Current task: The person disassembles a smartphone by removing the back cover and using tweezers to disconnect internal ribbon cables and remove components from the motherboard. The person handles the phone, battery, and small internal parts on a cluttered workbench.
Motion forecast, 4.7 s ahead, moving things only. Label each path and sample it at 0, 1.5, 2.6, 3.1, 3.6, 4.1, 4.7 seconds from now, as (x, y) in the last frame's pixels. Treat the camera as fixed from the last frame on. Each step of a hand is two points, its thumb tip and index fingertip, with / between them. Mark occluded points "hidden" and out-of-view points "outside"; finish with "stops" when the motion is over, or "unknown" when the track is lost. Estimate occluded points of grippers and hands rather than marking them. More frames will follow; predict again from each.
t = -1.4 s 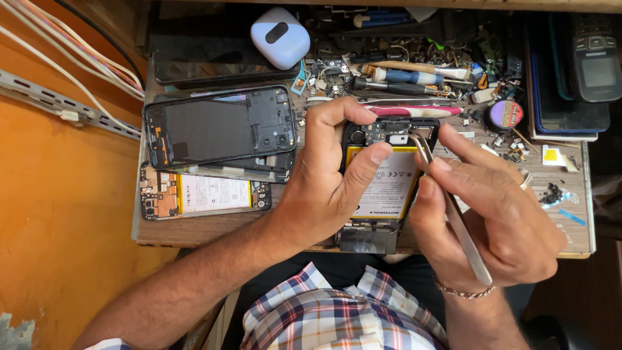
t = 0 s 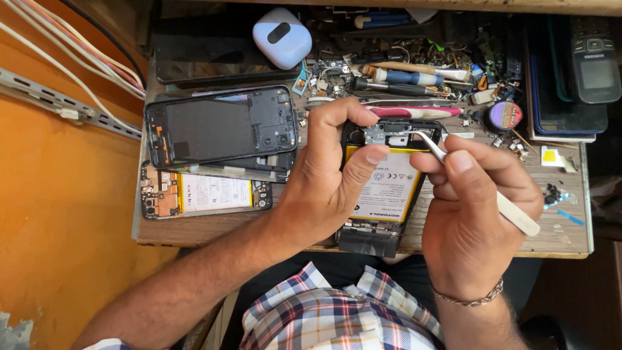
opened Motorola phone with yellow-edged battery: (386, 187) (387, 184) (387, 188) (386, 187) (387, 187) (371, 194) (369, 195)
curved metal tweezers: (481, 188) (473, 186) (483, 190) (479, 183) (549, 204) (478, 193) (443, 188)
small circuit board: (387, 133) (387, 134) (394, 136) (391, 133) (389, 131) (370, 132) (371, 132)
left hand: (381, 155)/(358, 123) (363, 148)/(365, 127) (361, 154)/(366, 121) (362, 154)/(368, 123) (366, 149)/(366, 121) (366, 146)/(364, 116) (367, 150)/(370, 111)
right hand: (461, 158)/(454, 151) (453, 169)/(452, 159) (471, 169)/(459, 158) (466, 165)/(454, 155) (461, 168)/(489, 146) (384, 164)/(379, 154) (388, 172)/(387, 188)

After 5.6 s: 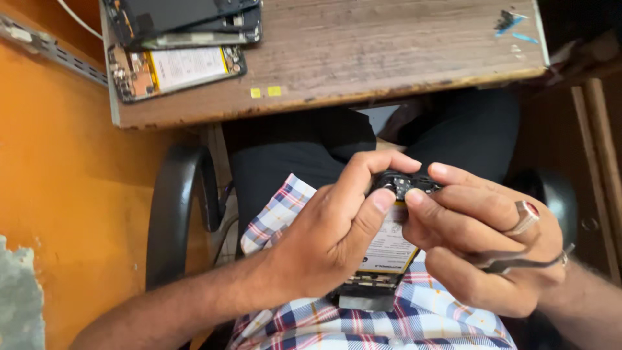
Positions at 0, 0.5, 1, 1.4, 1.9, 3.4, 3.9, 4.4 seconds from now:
opened Motorola phone with yellow-edged battery: (389, 243) (385, 273) (385, 260) (385, 263) (380, 268) (383, 268) stops
curved metal tweezers: (515, 262) (569, 277) (513, 251) (516, 264) (505, 273) (524, 274) (538, 283) (547, 262)
small circuit board: (400, 185) (396, 213) (395, 204) (397, 206) (392, 208) (395, 209) stops
left hand: (383, 200)/(400, 167) (380, 229)/(396, 195) (378, 211)/(397, 184) (377, 216)/(396, 187) (372, 218)/(394, 191) (376, 220)/(398, 190) (379, 225)/(398, 191) (380, 225)/(397, 191)
right hand: (402, 212)/(440, 239) (460, 283)/(479, 255) (465, 221)/(477, 200) (464, 221)/(476, 206) (453, 223)/(465, 218) (451, 236)/(463, 226) (462, 236)/(477, 219) (469, 228)/(471, 219)

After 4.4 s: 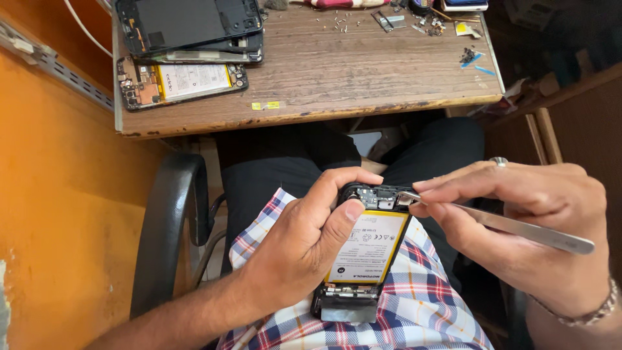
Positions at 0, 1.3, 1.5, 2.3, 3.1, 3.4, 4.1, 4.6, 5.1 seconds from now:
opened Motorola phone with yellow-edged battery: (365, 250) (365, 257) (367, 256) (368, 259) (367, 256) (367, 256) (371, 264) (363, 261) (366, 259)
curved metal tweezers: (501, 223) (428, 289) (443, 283) (427, 291) (460, 271) (477, 258) (493, 220) (456, 255) (409, 86)
small circuit board: (374, 195) (374, 200) (375, 200) (375, 201) (374, 199) (375, 200) (382, 211) (368, 203) (372, 198)
left hand: (358, 204)/(372, 180) (358, 208)/(377, 183) (357, 210)/(376, 185) (359, 211)/(377, 184) (360, 210)/(376, 183) (357, 212)/(373, 186) (364, 222)/(381, 194) (358, 214)/(375, 188) (356, 208)/(374, 186)
right hand: (435, 203)/(435, 195) (395, 238)/(407, 230) (408, 232)/(418, 231) (398, 238)/(407, 232) (411, 227)/(432, 219) (428, 230)/(436, 216) (445, 211)/(453, 210) (409, 227)/(433, 219) (393, 87)/(394, 75)

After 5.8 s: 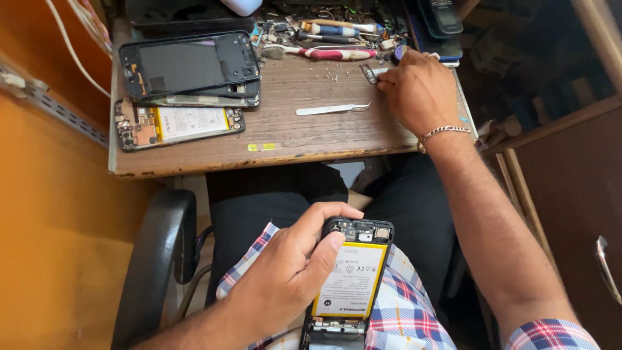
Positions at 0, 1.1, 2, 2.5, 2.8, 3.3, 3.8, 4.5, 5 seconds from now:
opened Motorola phone with yellow-edged battery: (350, 283) (349, 285) (345, 293) (345, 292) (350, 293) (354, 291) (354, 292) (350, 295) (353, 297)
small circuit board: (354, 229) (352, 229) (348, 234) (348, 238) (353, 241) (357, 238) (356, 238) (353, 242) (358, 245)
small flat metal blade: (380, 72) (383, 81) (356, 161) (325, 251) (342, 242) (355, 237) (346, 251) stops
left hand: (340, 241)/(354, 219) (338, 240)/(352, 217) (343, 246)/(352, 216) (344, 255)/(356, 220) (345, 255)/(354, 224) (345, 252)/(357, 222) (347, 252)/(357, 223) (347, 256)/(358, 223) (349, 257)/(357, 224)
right hand: (383, 83)/(382, 78) (384, 83)/(401, 81) (356, 240)/(359, 230) (370, 231)/(372, 226) (371, 224)/(374, 214) (380, 226)/(386, 214) (378, 236)/(382, 227) (383, 244)/(373, 233) (373, 231)/(375, 221)

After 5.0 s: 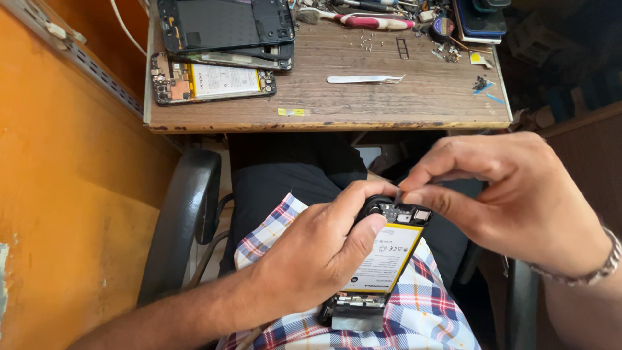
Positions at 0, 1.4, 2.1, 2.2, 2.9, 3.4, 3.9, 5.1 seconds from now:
opened Motorola phone with yellow-edged battery: (381, 262) (384, 264) (387, 262) (387, 263) (380, 260) (384, 254) (397, 133) (427, 103)
small circuit board: (391, 211) (387, 207) (391, 206) (393, 207) (413, 206) (503, 149) (548, 168) (545, 181)
left hand: (382, 221)/(390, 191) (378, 217)/(397, 189) (375, 228)/(397, 186) (376, 226)/(395, 186) (373, 222)/(392, 183) (374, 248)/(374, 196) (385, 122)/(415, 75) (413, 104)/(437, 73)
right hand: (408, 198)/(411, 189) (394, 220)/(404, 204) (404, 221)/(409, 201) (394, 222)/(410, 201) (414, 207)/(429, 203) (523, 143)/(501, 158) (567, 166)/(544, 167) (563, 176)/(542, 183)

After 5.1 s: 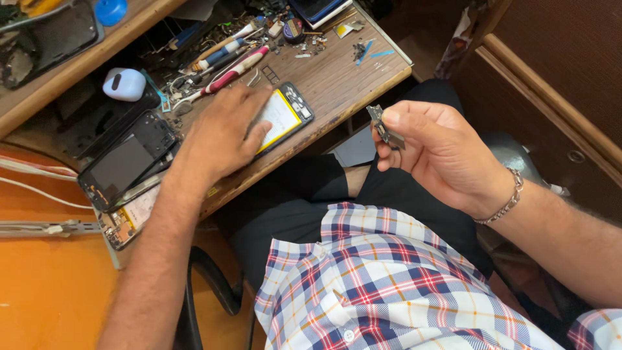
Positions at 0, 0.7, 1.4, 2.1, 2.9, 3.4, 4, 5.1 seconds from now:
opened Motorola phone with yellow-edged battery: (275, 119) (247, 136) stops
small circuit board: (385, 127) (304, 252) (271, 231) (272, 221) (270, 218) (276, 218) (283, 217) (257, 227)
tiny black rubber piece: hidden hidden hidden hidden (265, 206) hidden hidden (285, 105)
left hand: (266, 126)/(267, 90) (280, 262)/(262, 244) (251, 249)/(237, 238) (255, 237)/(243, 224) (258, 231)/(257, 211) (266, 231)/(269, 212) (271, 233)/(271, 213) (245, 241)/(244, 218)
right hand: (395, 114)/(386, 130) (306, 219)/(302, 243) (293, 227)/(279, 208) (289, 222)/(279, 204) (285, 222)/(277, 200) (290, 227)/(283, 212) (296, 203)/(298, 202) (297, 105)/(297, 103)

